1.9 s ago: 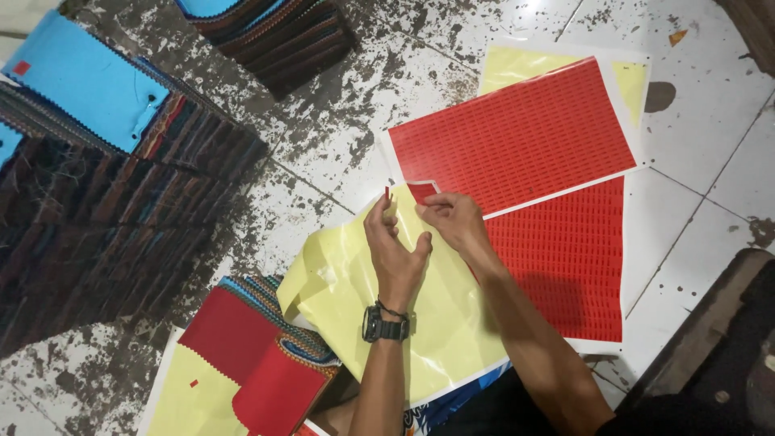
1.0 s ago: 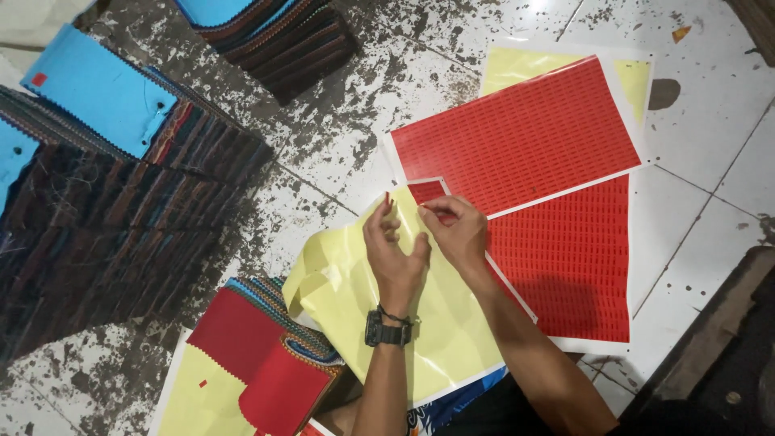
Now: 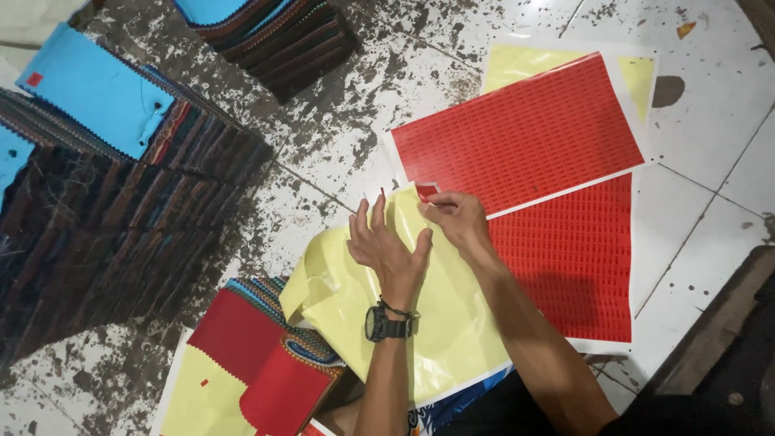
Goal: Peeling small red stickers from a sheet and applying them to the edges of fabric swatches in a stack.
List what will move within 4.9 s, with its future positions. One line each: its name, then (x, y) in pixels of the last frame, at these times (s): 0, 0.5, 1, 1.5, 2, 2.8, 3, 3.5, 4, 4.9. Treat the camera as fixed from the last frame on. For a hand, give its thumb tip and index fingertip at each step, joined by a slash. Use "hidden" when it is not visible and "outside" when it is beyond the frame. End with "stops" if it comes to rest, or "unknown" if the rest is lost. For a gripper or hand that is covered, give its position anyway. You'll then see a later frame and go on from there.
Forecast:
yellow backing sheet with a strip of red stickers: (409, 299) (410, 301) (410, 298) (411, 300) (410, 300) (409, 275) (409, 275) (409, 275) (411, 287) (409, 304)
small red sticker: hidden hidden hidden hidden hidden (360, 202) (364, 209) (344, 207) hidden hidden
small red sticker: hidden hidden hidden hidden hidden (380, 209) (387, 221) (363, 215) hidden hidden
left hand: (429, 232)/(382, 200) (429, 232)/(379, 200) (422, 226)/(382, 192) (415, 223)/(382, 189) (412, 228)/(376, 195) (336, 223)/(327, 203) (334, 234)/(329, 210) (323, 221)/(317, 201) (421, 253)/(378, 200) (413, 278)/(363, 223)
right hand: (420, 206)/(428, 196) (419, 209)/(429, 195) (441, 216)/(427, 194) (407, 212)/(415, 197) (407, 204)/(405, 200) (396, 227)/(395, 222) (413, 204)/(414, 200) (386, 272)/(383, 250) (433, 171)/(437, 182) (421, 202)/(431, 195)

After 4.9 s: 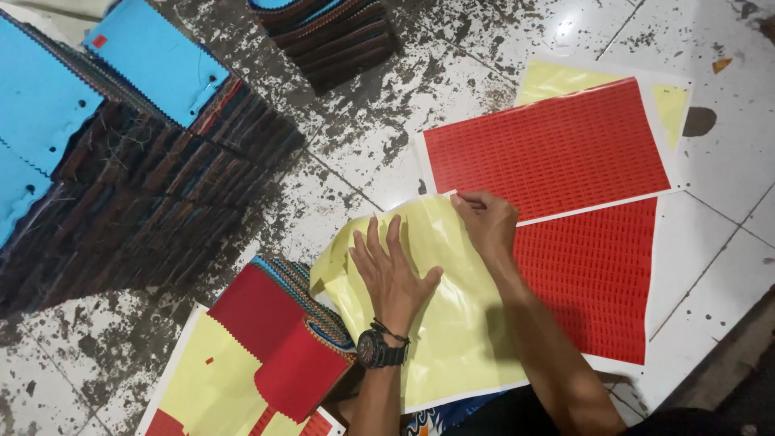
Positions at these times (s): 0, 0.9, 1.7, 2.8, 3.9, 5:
yellow backing sheet with a strip of red stickers: (430, 300) (425, 260) stops
small red sticker: hidden (341, 207) (295, 232) (179, 324) (209, 311) (212, 310)
small red sticker: hidden (366, 265) (330, 291) (227, 381) hidden hidden
small red sticker: hidden (385, 279) hidden (245, 398) hidden hidden
left hand: (439, 274)/(396, 214) (337, 229)/(347, 212) (301, 253)/(303, 234) (159, 361)/(193, 322) (227, 327)/(219, 320) (228, 329)/(200, 313)
right hand: (451, 202)/(461, 197) (391, 275)/(392, 276) (362, 294)/(367, 278) (247, 328)/(247, 306) (220, 305)/(218, 305) (225, 287)/(234, 285)

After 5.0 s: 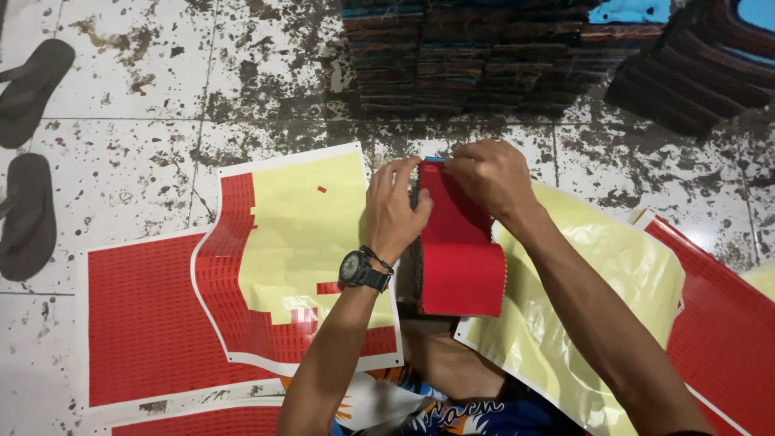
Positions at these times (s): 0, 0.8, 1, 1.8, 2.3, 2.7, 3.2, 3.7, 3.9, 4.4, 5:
left hand: (422, 194)/(418, 161) (416, 188)/(415, 150) (422, 186)/(421, 176) (421, 192)/(423, 172) (410, 200)/(399, 149) (417, 198)/(409, 146) (425, 191)/(421, 180) (422, 191)/(429, 176) (424, 189)/(422, 168) (421, 189)/(419, 159) (408, 185)/(391, 139)
right hand: (449, 163)/(452, 168) (444, 182)/(443, 179) (439, 178)/(439, 178) (450, 169)/(453, 166) (450, 208)/(450, 198) (444, 183)/(440, 184) (439, 175)/(439, 177) (456, 173)/(455, 167) (455, 168)/(459, 171) (461, 193)/(457, 191) (442, 188)/(438, 187)

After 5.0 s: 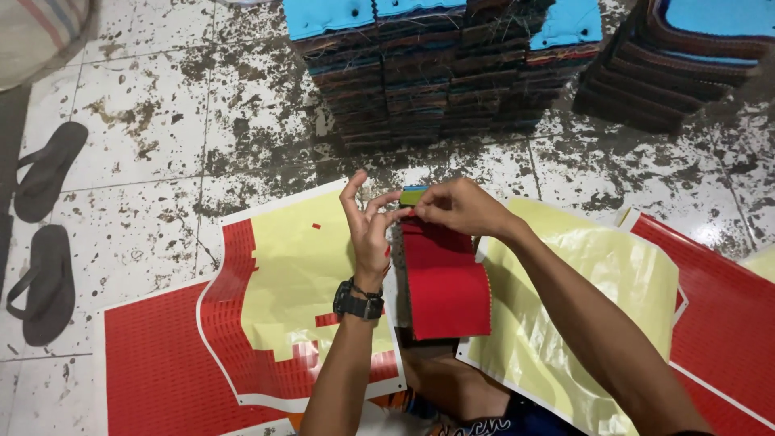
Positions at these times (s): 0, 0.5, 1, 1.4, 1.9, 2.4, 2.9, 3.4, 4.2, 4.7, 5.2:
small red sticker: hidden hidden hidden hidden hidden (383, 251) (400, 233) (418, 215) (413, 206) (410, 201) hidden
left hand: (384, 215)/(363, 175) (404, 221)/(400, 212) (400, 223)/(402, 207) (401, 220)/(399, 204) (399, 219)/(394, 195) (374, 207)/(374, 180) (406, 184)/(409, 173) (400, 209)/(403, 209) (409, 224)/(406, 207) (408, 224)/(399, 201) (373, 209)/(361, 179)
right hand: (418, 214)/(414, 214) (413, 198)/(413, 202) (412, 207)/(414, 205) (427, 199)/(426, 188) (426, 197)/(434, 201) (422, 223)/(415, 217) (421, 230)/(417, 228) (425, 218)/(424, 221) (415, 204)/(420, 200) (426, 198)/(431, 199) (429, 228)/(422, 219)

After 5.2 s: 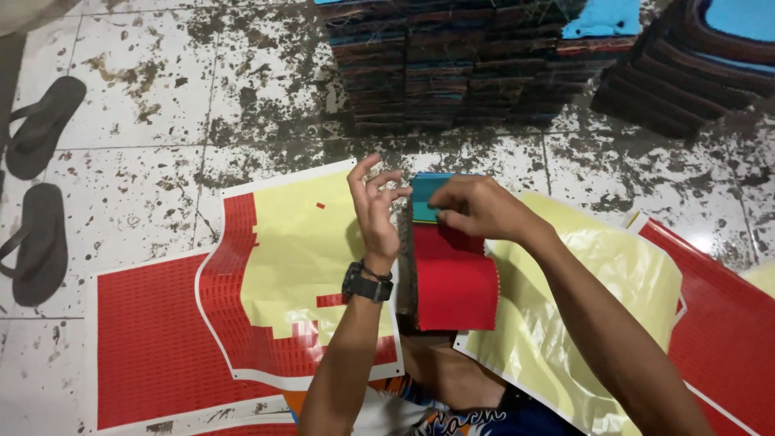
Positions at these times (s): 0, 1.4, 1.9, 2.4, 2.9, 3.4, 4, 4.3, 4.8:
left hand: (386, 190)/(375, 158) (425, 153)/(421, 147) (396, 168)/(401, 161) (415, 204)/(413, 201) (410, 203)/(417, 192) stops
right hand: (440, 215)/(433, 205) (437, 214)/(439, 219) (438, 197)/(437, 199) (433, 193)/(435, 196) (438, 186)/(436, 174) (491, 380)/(496, 373) (457, 349)/(461, 342) (456, 332)/(452, 337) (457, 306)/(449, 295)

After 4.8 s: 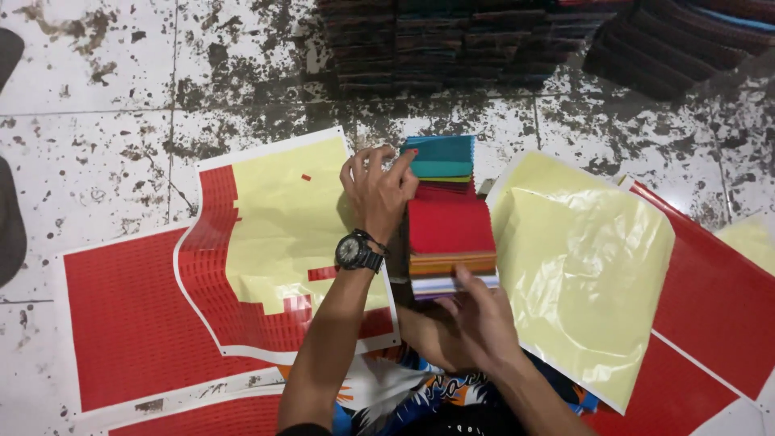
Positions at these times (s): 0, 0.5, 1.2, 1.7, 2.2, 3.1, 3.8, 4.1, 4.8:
left hand: (400, 172)/(410, 154) (402, 171)/(409, 154) (412, 164)/(412, 143) (409, 164)/(407, 142) (384, 142)/(381, 113) (405, 117)/(411, 116) (409, 168)/(409, 163) (405, 172)/(409, 160) (404, 170)/(408, 147)
right hand: (457, 273)/(446, 262) (473, 306)/(525, 253) (441, 154)/(442, 143) (446, 163)/(456, 169) (436, 164)/(428, 157) (441, 149)/(438, 151) (422, 158)/(422, 159) (420, 159)/(422, 161) (439, 157)/(442, 152)

